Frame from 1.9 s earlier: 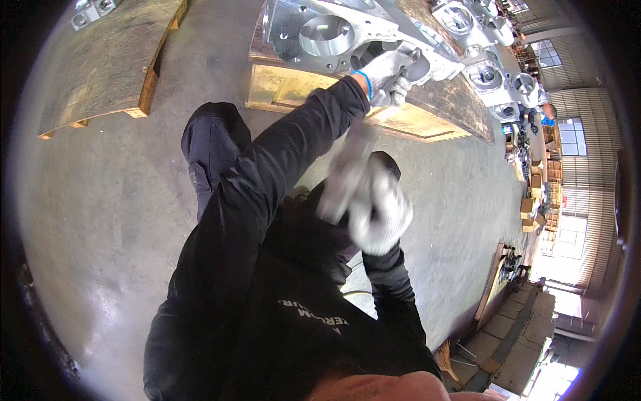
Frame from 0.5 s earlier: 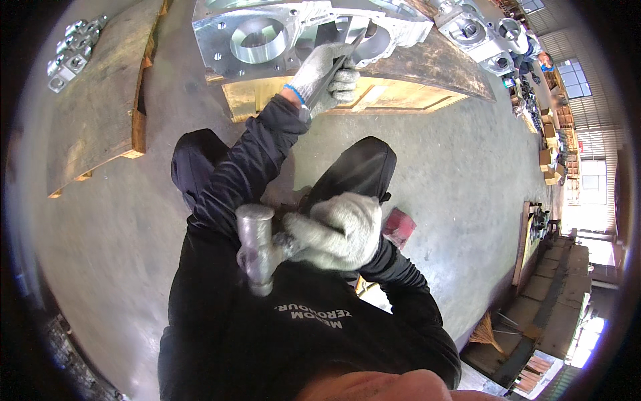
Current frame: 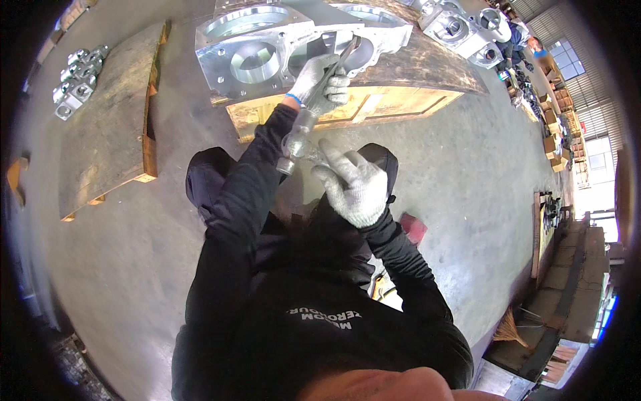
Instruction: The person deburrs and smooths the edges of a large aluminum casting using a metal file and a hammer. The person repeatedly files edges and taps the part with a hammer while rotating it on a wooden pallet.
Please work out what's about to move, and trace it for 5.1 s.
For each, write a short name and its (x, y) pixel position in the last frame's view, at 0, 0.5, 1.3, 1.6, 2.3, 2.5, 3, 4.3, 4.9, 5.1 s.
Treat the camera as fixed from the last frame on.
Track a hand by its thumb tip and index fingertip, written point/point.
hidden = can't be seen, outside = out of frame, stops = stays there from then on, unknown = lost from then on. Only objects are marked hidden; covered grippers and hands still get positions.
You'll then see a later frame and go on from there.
ball-peen hammer: (309, 149) (384, 154) (385, 146) (357, 127) (375, 123) (398, 132) (458, 179) (429, 173) (431, 171) (443, 178)
long flat metal file: (330, 75) (352, 117) (349, 123) (326, 121) (354, 106) (350, 97) (341, 75) (324, 93) (324, 88) (325, 86)
large aluminum casting: (298, 48) (298, 48) (294, 49) (282, 50) (296, 40) stops
left hand: (338, 56)/(339, 72) (354, 100)/(362, 113) (242, 16)/(224, 27) (233, 39)/(225, 32) (310, 77)/(311, 70) (310, 72)/(310, 67) (322, 62)/(324, 60) (318, 69)/(328, 90) (322, 70)/(329, 86) (324, 69)/(332, 86)
right hand: (321, 178)/(327, 146) (362, 172)/(363, 157) (368, 164)/(362, 145) (343, 147)/(337, 130) (377, 106)/(361, 102) (406, 118)/(382, 115) (476, 185)/(453, 167) (440, 170)/(412, 176) (439, 172)/(413, 170) (452, 177)/(427, 176)

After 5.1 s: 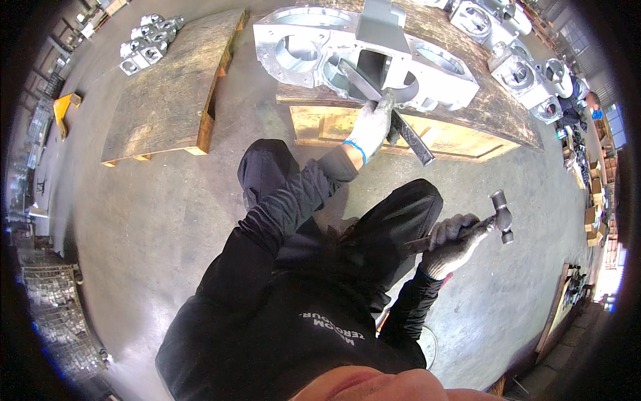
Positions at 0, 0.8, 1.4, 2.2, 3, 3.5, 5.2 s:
ball-peen hammer: (479, 229) (451, 224) (465, 234) (428, 214) (409, 229) (414, 240) (403, 205)
long flat metal file: (388, 110) (392, 111) (385, 110) (384, 122) (360, 110) (369, 118) (371, 114)
left hand: (390, 93)/(395, 112) (394, 97)/(400, 111) (390, 96)/(395, 111) (381, 105)/(386, 106) (358, 88)/(366, 104) (365, 100)/(376, 118) (366, 96)/(375, 106)
right hand: (488, 229)/(465, 223) (455, 209)/(436, 223) (464, 220)/(446, 232) (417, 199)/(409, 220) (386, 211)/(386, 219) (393, 221)/(393, 231) (382, 204)/(382, 210)

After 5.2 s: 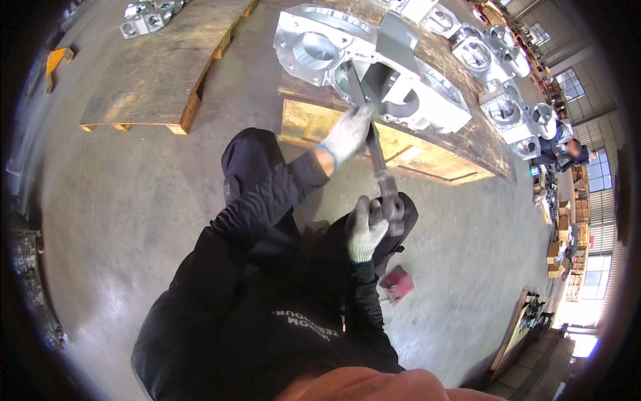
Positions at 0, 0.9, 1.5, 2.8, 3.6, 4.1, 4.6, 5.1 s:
ball-peen hammer: (382, 212) (393, 237) (397, 239) (390, 239) (394, 237) (408, 274) (417, 256) (411, 271)
long flat metal file: (368, 122) (366, 123) (367, 125) (368, 124) (367, 119) (372, 105) (385, 151) (409, 242)
left hand: (368, 104)/(372, 116) (372, 114)/(374, 126) (373, 118)/(373, 128) (370, 110)/(374, 122) (372, 107)/(376, 125) (369, 79)/(373, 89) (396, 154)/(398, 157) (403, 230)/(402, 228)
right hand: (362, 208)/(361, 214) (378, 217)/(373, 230) (383, 217)/(375, 231) (374, 213)/(367, 228) (377, 212)/(374, 224) (400, 233)/(388, 239) (408, 235)/(399, 233) (398, 272)/(399, 266)

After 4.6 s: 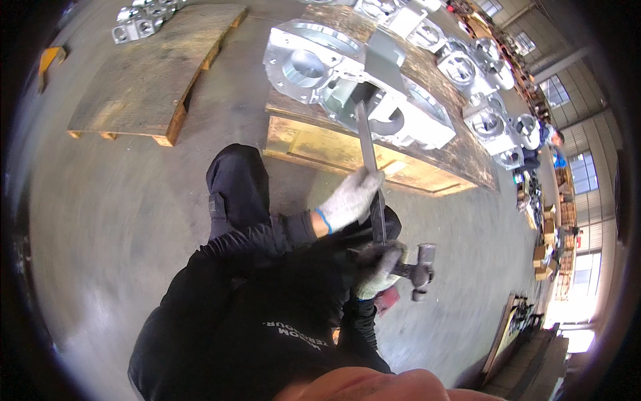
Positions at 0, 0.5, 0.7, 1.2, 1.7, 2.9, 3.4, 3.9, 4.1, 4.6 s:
ball-peen hammer: (403, 270) (397, 283) (368, 285) (347, 289) hidden hidden hidden hidden hidden hidden
long flat metal file: (371, 168) (395, 255) (365, 280) (360, 287) hidden hidden hidden hidden hidden hidden
white work glove with blue cuff: hidden hidden hidden hidden hidden (312, 216) (324, 211) (337, 188) (329, 188) (317, 187)
left hand: (382, 172)/(383, 174) (388, 245)/(387, 242) (318, 202)/(323, 210) (303, 208)/(306, 208) (302, 176)/(324, 180) (329, 218)/(334, 200) (322, 191)/(350, 194) (287, 224)/(293, 213) (187, 239)/(185, 230) (188, 276)/(189, 271)
right hand: (394, 249)/(385, 248) (385, 284)/(385, 279) (361, 286)/(362, 286) (341, 296)/(348, 294) (398, 256)/(409, 257) (337, 170)/(330, 175) (357, 170)/(349, 174) (366, 167)/(357, 173) (357, 167)/(351, 172) (338, 164)/(335, 171)

